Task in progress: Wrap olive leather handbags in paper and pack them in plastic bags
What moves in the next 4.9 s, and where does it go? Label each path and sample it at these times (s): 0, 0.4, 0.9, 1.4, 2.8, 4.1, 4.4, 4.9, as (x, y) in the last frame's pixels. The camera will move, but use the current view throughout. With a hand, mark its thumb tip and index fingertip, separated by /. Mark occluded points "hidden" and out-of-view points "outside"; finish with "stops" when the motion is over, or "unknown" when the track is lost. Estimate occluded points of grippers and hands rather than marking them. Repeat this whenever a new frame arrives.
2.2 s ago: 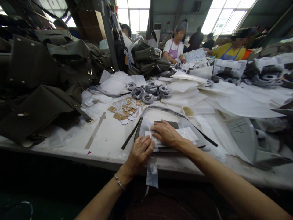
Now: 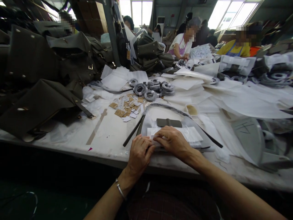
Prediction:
left hand: (153, 146)/(154, 146) (150, 138)/(151, 143) (160, 150)/(161, 141) (158, 150)/(161, 141) (155, 148)/(160, 140) (153, 149)/(160, 139) (152, 149)/(160, 140) (150, 147)/(160, 139)
right hand: (155, 138)/(155, 140) (154, 135)/(155, 137) (156, 134)/(155, 134) (204, 127)/(201, 122) (279, 179)/(280, 184) (152, 133)/(151, 130) (156, 123)/(157, 121) (155, 132)/(152, 128)

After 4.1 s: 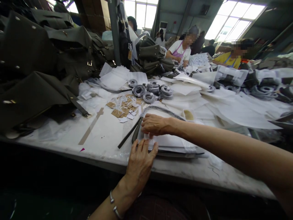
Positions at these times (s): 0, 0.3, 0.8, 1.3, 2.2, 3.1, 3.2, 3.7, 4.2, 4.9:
olive handbag wrapped in paper: (168, 139) (170, 139) (176, 138) (179, 138) (172, 140) (174, 155) (174, 155) (174, 154) (173, 152) (167, 143)
left hand: (149, 153)/(157, 143) (148, 153)/(157, 143) (146, 151)/(157, 142) (148, 151)/(153, 142) (136, 136)/(136, 134) (140, 138)/(138, 137) (141, 129)/(136, 133) (143, 125)/(145, 121) (146, 122)/(148, 117) (151, 121)/(153, 121)
right hand: (149, 136)/(148, 133) (154, 126)/(154, 125) (152, 135)/(149, 131) (157, 151)/(152, 142) (193, 147)/(189, 149) (201, 147)/(201, 151) (201, 142)/(202, 148) (176, 124)/(175, 121) (164, 117)/(163, 118) (164, 115)/(165, 115)

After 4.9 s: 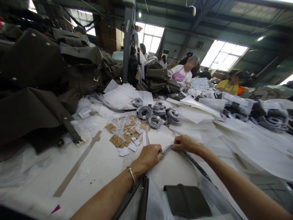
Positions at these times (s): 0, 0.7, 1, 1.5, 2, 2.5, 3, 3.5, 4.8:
olive handbag wrapped in paper: (188, 205) (177, 195) (177, 196) (176, 203) (186, 217) (186, 217) (186, 217) (186, 217) outside
brown hang tag with string: hidden hidden hidden (147, 124) (155, 128) (154, 134) (153, 133) (155, 138) (144, 167)
coiled strap in plastic wrap: (155, 122) (159, 119) (163, 122) stops
left hand: (160, 156)/(161, 155) (159, 154)/(159, 153) (159, 155)/(159, 153) (162, 152)/(159, 155) (153, 136)/(153, 129) (157, 136)/(156, 136) (153, 134)/(152, 133) (156, 138)/(153, 138) (150, 162)/(152, 160)
right hand: (174, 146)/(175, 146) (160, 126)/(159, 125) (151, 125)/(151, 124) (150, 124)/(149, 125) (158, 129)/(161, 130) (163, 129)/(166, 130) (164, 142)/(167, 146) (174, 136)/(171, 140) (149, 173)/(148, 173)

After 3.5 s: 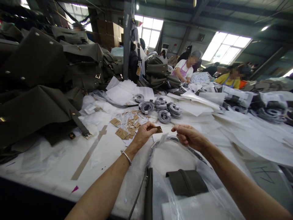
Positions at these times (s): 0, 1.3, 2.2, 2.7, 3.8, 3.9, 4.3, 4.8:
olive handbag wrapped in paper: (189, 194) (187, 201) (193, 214) (193, 212) (180, 200) (179, 202) (181, 202) (185, 192)
brown hang tag with string: (158, 130) (149, 156) (155, 153) (159, 151) (146, 142) (145, 144) (140, 139) (137, 155)
left hand: (158, 129)/(156, 130) (154, 151)/(156, 149) (148, 157)/(147, 158) (150, 149)/(148, 149) (148, 141)/(143, 138) (149, 143)/(141, 144) (141, 134)/(136, 135) (147, 144)/(142, 149)
right hand: (175, 127)/(173, 130) (154, 159)/(152, 160) (169, 159)/(165, 159) (162, 151)/(163, 152) (147, 143)/(150, 141) (148, 142)/(150, 143) (148, 146)/(148, 145) (164, 121)/(165, 123)

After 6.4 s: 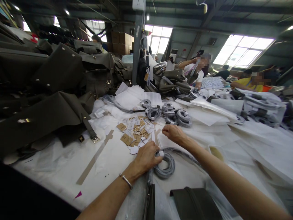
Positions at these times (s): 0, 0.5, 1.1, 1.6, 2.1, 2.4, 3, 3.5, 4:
olive handbag wrapped in paper: (195, 206) (194, 204) (195, 208) (196, 209) (196, 211) (197, 215) outside outside outside
short paper strip: (153, 136) (153, 136) (153, 136) (154, 136) (156, 137) (163, 121) (181, 162) (172, 169) (157, 153)
left hand: (160, 157)/(160, 155) (160, 157)/(159, 155) (160, 156)/(160, 151) (160, 157)/(159, 152) (157, 157)/(158, 154) (158, 155)/(159, 152) (156, 153)/(159, 151) (155, 153)/(159, 151) (155, 142)/(154, 148)
right hand: (164, 132)/(162, 133) (161, 132)/(160, 134) (162, 140)/(161, 141) (161, 138)/(160, 139) (164, 134)/(164, 135) (183, 130)/(179, 130) (168, 158)/(172, 155) (167, 162)/(165, 164) (163, 156)/(160, 157)

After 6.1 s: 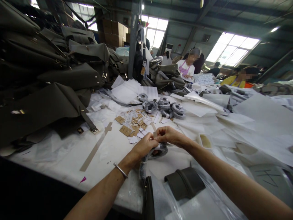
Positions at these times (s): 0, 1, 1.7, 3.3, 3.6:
olive handbag wrapped in paper: (187, 194) (188, 199) (191, 197) (196, 206) (190, 207)
short paper strip: (156, 138) (154, 144) (157, 140) (159, 141) (159, 143)
right hand: (154, 141)/(157, 139) (159, 155)/(152, 142) outside unknown

